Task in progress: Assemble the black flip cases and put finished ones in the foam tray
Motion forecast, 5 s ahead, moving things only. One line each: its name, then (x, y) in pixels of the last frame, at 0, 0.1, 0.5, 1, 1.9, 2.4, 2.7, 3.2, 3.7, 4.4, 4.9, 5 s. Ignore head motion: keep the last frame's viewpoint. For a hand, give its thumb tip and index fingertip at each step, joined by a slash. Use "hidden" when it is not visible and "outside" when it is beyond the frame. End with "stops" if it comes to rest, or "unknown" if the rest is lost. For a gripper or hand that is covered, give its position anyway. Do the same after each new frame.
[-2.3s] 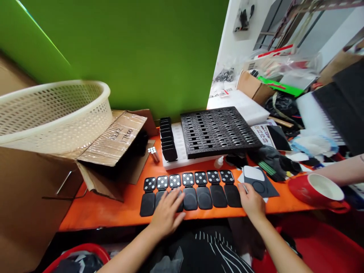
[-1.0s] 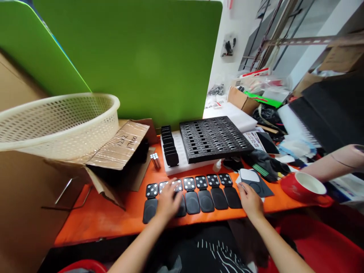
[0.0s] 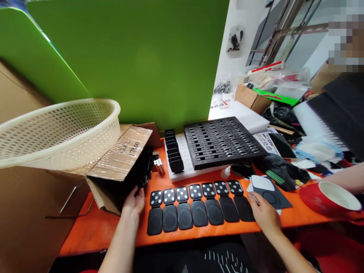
black hinged flip case: hidden hidden hidden (163, 201) (177, 222) (178, 215) (184, 204) (183, 197) (180, 202) (150, 208) (148, 214) (148, 214)
black hinged flip case: hidden hidden hidden (176, 214) (201, 206) (196, 191) stops
silver rod of stacked disc magnets: hidden hidden hidden (211, 190) hidden hidden (188, 198) (187, 198) (182, 202) hidden hidden hidden
right hand: (248, 196)/(247, 194) (248, 196)/(247, 194) (252, 194)/(251, 194) (208, 191)/(204, 193) (203, 197)/(201, 198) (201, 198)/(198, 202) (188, 199)/(187, 202) (179, 202)/(185, 203) (174, 206)/(183, 206) (155, 173)/(158, 162) (157, 168)/(154, 159) (156, 169)/(151, 164)

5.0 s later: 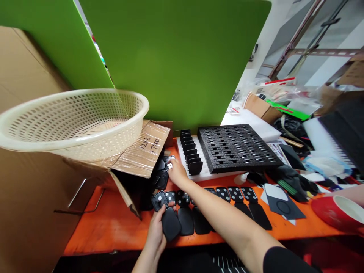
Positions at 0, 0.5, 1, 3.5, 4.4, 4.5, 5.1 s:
black hinged flip case: (166, 215) (166, 213) (166, 214) (175, 184) (192, 201) (192, 194) (200, 207)
silver rod of stacked disc magnets: hidden hidden hidden hidden (199, 188) (200, 190) (209, 209)
bundle of silver magnet stacks: (170, 164) (167, 171) (168, 176) hidden (170, 178) stops
left hand: (167, 204)/(171, 202) (166, 204)/(170, 201) (166, 205)/(167, 200) (179, 170)/(180, 170) (197, 189)/(198, 190) (198, 195)/(195, 183) (198, 223)/(198, 195)
right hand: (173, 169)/(167, 163) (171, 179)/(160, 173) (168, 180)/(169, 172) (174, 187)/(171, 186) (207, 193)/(203, 199) (208, 195)/(204, 199) (202, 210)/(206, 215)

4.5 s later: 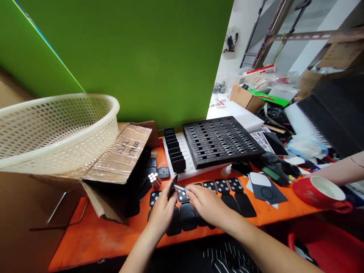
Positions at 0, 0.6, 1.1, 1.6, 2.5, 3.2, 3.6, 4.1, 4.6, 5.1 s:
black hinged flip case: (173, 194) (183, 205) (189, 215) (187, 219) (187, 231) (172, 229) (179, 223) (185, 217) (188, 216) (188, 218)
silver rod of stacked disc magnets: (180, 189) (190, 206) hidden hidden hidden (197, 230) (208, 224) (199, 222) (190, 220) (193, 224)
left hand: (178, 194)/(177, 182) (181, 221)/(182, 194) (184, 235)/(187, 204) (185, 241)/(187, 207) (192, 244)/(194, 221) (176, 243)/(176, 222) (184, 235)/(185, 221) (192, 226)/(193, 220) (191, 231)/(188, 202) (194, 228)/(189, 205)
right hand: (187, 193)/(185, 197) (182, 208)/(187, 213) (190, 214)/(190, 222) (191, 213)/(191, 223) (188, 219)/(188, 230) (197, 230)/(193, 234) (209, 223)/(203, 226) (212, 215)/(207, 219) (191, 221)/(192, 227) (187, 227)/(190, 231)

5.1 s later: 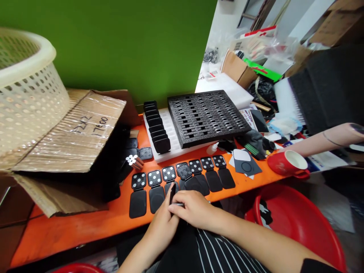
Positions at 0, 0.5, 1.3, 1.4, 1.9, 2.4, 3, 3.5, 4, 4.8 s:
black hinged flip case: (172, 197) (172, 205) (170, 204) (166, 199) (169, 207) (169, 195) (228, 186) (230, 180) stops
black hinged flip case: (189, 179) (189, 179) (189, 179) (189, 179) (189, 179) (189, 179) (189, 179) (189, 179) (189, 181) (172, 194)
silver rod of stacked disc magnets: (177, 204) (189, 208) (189, 210) (190, 213) (192, 220) (205, 219) (248, 205) hidden hidden (186, 196)
left hand: (179, 207)/(174, 185) (170, 212)/(178, 197) (172, 206)/(177, 197) (169, 198)/(168, 189) (174, 208)/(178, 198) (172, 195)/(169, 189) (194, 195)/(194, 191) (191, 195)/(194, 192) (188, 199)/(191, 192) (176, 198)/(176, 190)
right hand: (171, 208)/(174, 211) (178, 197)/(183, 207) (178, 195)/(179, 206) (179, 189)/(177, 203) (177, 202)/(178, 208) (185, 191)/(186, 199) (233, 183)/(235, 190) (236, 181)/(240, 193) (194, 186)/(195, 183) (188, 196)/(186, 203)

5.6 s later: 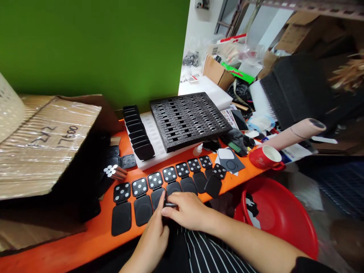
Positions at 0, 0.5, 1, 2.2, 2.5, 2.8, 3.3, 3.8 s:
black hinged flip case: (165, 201) (163, 203) (164, 202) (157, 208) (160, 205) (161, 209) (160, 208) (161, 211)
silver rod of stacked disc magnets: (171, 205) (168, 203) (169, 204) (159, 203) (165, 205) (166, 208) (167, 207) (167, 205)
left hand: (162, 223)/(164, 195) (159, 221)/(160, 192) (160, 224)/(160, 194) (162, 223)/(161, 198) (159, 224)/(158, 195) (161, 229)/(160, 197) (156, 230)/(159, 197) (154, 233)/(160, 200)
right hand: (162, 212)/(170, 213) (164, 210)/(168, 210) (162, 211)/(169, 211) (162, 203)/(165, 212) (157, 214)/(164, 212) (159, 215)/(165, 216) (161, 206)/(161, 209) (160, 210)/(164, 214)

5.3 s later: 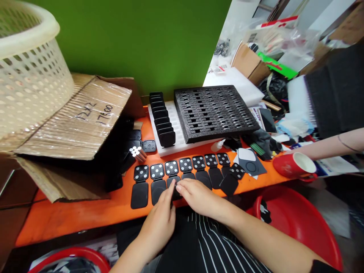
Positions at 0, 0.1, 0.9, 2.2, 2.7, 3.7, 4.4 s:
silver rod of stacked disc magnets: (177, 187) hidden hidden (178, 191) (177, 191) (176, 190) (181, 194)
left hand: (171, 205)/(174, 181) (168, 208)/(174, 183) (170, 199)/(174, 183) (173, 197)/(177, 188) (172, 201)/(175, 183) (171, 190)/(176, 185) (172, 202)/(175, 182)
right hand: (178, 186)/(178, 196) (176, 191)/(180, 199) (176, 192)/(173, 196) (177, 186)/(175, 197) (175, 194)/(172, 202) (176, 186)/(176, 197) (172, 198)/(177, 199)

